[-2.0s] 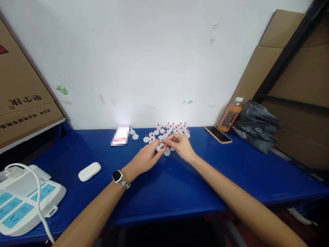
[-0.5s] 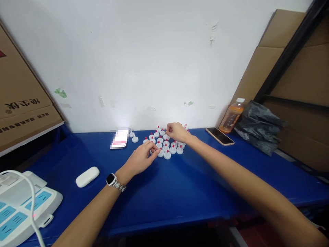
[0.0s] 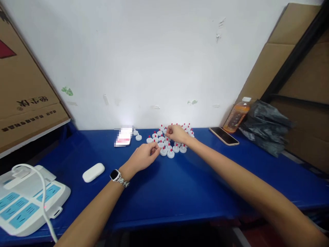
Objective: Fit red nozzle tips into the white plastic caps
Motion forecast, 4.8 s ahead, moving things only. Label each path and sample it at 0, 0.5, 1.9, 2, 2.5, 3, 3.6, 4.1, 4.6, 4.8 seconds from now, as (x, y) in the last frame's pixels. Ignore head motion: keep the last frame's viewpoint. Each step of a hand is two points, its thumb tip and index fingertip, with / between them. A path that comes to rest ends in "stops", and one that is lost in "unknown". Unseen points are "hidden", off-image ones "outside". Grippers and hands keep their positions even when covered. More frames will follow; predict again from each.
white plastic nozzle cap: (139, 137) (139, 137) (162, 146) (162, 146) (162, 146) (161, 145) (162, 147) (164, 151) stops
left hand: (160, 150)/(157, 155) (146, 154)/(142, 158) (169, 147)/(165, 150) (168, 147)/(166, 150) (169, 148)/(165, 150) (166, 147)/(164, 149) (168, 149)/(166, 151) (171, 151)/(169, 154) stops
right hand: (168, 135)/(168, 135) (140, 135)/(142, 134) (176, 134)/(176, 132) (176, 133)/(176, 132) (177, 137)/(178, 135) (172, 132)/(176, 134) (172, 141)/(174, 141) (169, 143)/(172, 145) stops

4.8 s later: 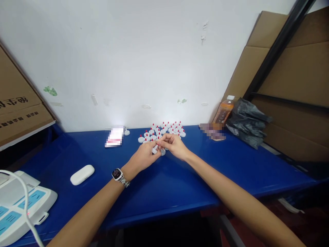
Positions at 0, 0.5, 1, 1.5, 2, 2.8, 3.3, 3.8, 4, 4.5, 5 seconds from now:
white plastic nozzle cap: (155, 150) (153, 146) (147, 142) (142, 141) (137, 140) stops
white plastic nozzle cap: (127, 132) (127, 132) (127, 132) (127, 132) (127, 132) (138, 138) (157, 138) (156, 142) stops
left hand: (160, 150)/(160, 152) (160, 147)/(156, 141) (151, 142)/(147, 146) (149, 146)/(144, 150) (137, 150)/(132, 155) (141, 141)/(139, 136) (160, 139)/(157, 139) (160, 145)/(157, 143) stops
right hand: (157, 143)/(160, 144) (156, 141)/(160, 143) (166, 131)/(165, 132) (160, 132)/(160, 131) (132, 131)/(133, 129) (138, 134)/(139, 135) (171, 130)/(171, 130) (169, 137)/(169, 130) (170, 136)/(169, 131) (168, 136)/(168, 135) (168, 131)/(169, 132)

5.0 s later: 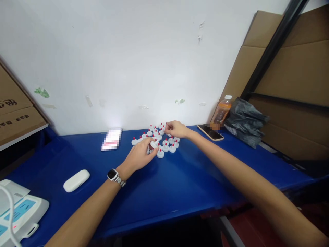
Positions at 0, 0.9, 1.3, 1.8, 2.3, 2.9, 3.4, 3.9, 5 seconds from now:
cluster of white caps with red tips: (161, 139) (161, 139) (161, 139) (161, 139) (161, 139) (161, 139) (161, 139) (156, 135) (151, 132)
left hand: (158, 147)/(156, 146) (162, 150)/(158, 150) (161, 151)/(156, 152) (162, 151)/(156, 149) (150, 144)/(147, 138) (157, 161)/(152, 136) (168, 160)/(163, 137) (155, 146)/(147, 131) (146, 143)/(142, 128)
right hand: (166, 132)/(167, 133) (162, 139)/(164, 142) (160, 143)/(163, 145) (158, 143)/(162, 145) (168, 135)/(169, 136) (167, 131)/(166, 133) (170, 137)/(174, 125) (153, 146)/(160, 128) (141, 142)/(148, 129)

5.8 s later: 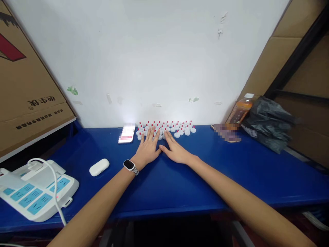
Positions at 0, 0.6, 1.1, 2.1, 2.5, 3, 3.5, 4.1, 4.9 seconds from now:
white plastic nozzle cap: hidden (165, 136) (165, 140) (172, 147) (170, 143) (172, 142) (179, 141) (171, 146) (171, 148)
left hand: (161, 146)/(160, 131) (167, 151)/(161, 153) (167, 151)/(161, 153) (171, 142)/(168, 150) (169, 140)/(168, 146) (170, 139)/(167, 148) (167, 133)/(165, 140) (165, 139)/(165, 139) (164, 142)/(165, 142)
right hand: (160, 146)/(163, 131) (167, 140)/(166, 132) (165, 139)/(163, 138) (166, 151)/(169, 151) (170, 137)/(174, 148) (171, 134)/(176, 148) (177, 141)/(176, 142) (168, 146)/(166, 146) (178, 134)/(178, 131)

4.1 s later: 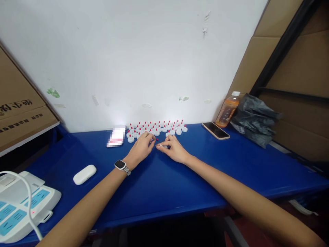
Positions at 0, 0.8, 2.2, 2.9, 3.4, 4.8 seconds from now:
white plastic nozzle cap: (168, 134) (168, 135) (167, 140) (166, 142) (169, 141) (169, 140)
left hand: (155, 140)/(156, 140) (155, 144)/(156, 144) (152, 145)/(155, 144) (159, 147)/(159, 141) (153, 139)/(156, 138) (155, 134)/(157, 134)
right hand: (158, 148)/(157, 148) (169, 135)/(169, 132) (167, 138)/(167, 139) (165, 139)/(165, 141) (168, 134)/(166, 137) (167, 133)/(166, 141)

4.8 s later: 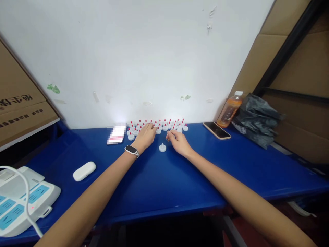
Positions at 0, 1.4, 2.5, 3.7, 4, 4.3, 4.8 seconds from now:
white plastic nozzle cap: (169, 139) (161, 143) stops
left hand: (156, 132)/(157, 132) (158, 151)/(153, 147) (160, 141)/(161, 141) (157, 135)/(159, 135) (149, 141)/(151, 143) (141, 140)/(141, 140) (142, 141)/(142, 140)
right hand: (168, 132)/(167, 139) (163, 134)/(162, 133) (166, 133)/(166, 139) (167, 134)/(165, 138) (165, 140)/(164, 141) (166, 138)/(164, 137) (148, 134)/(149, 135)

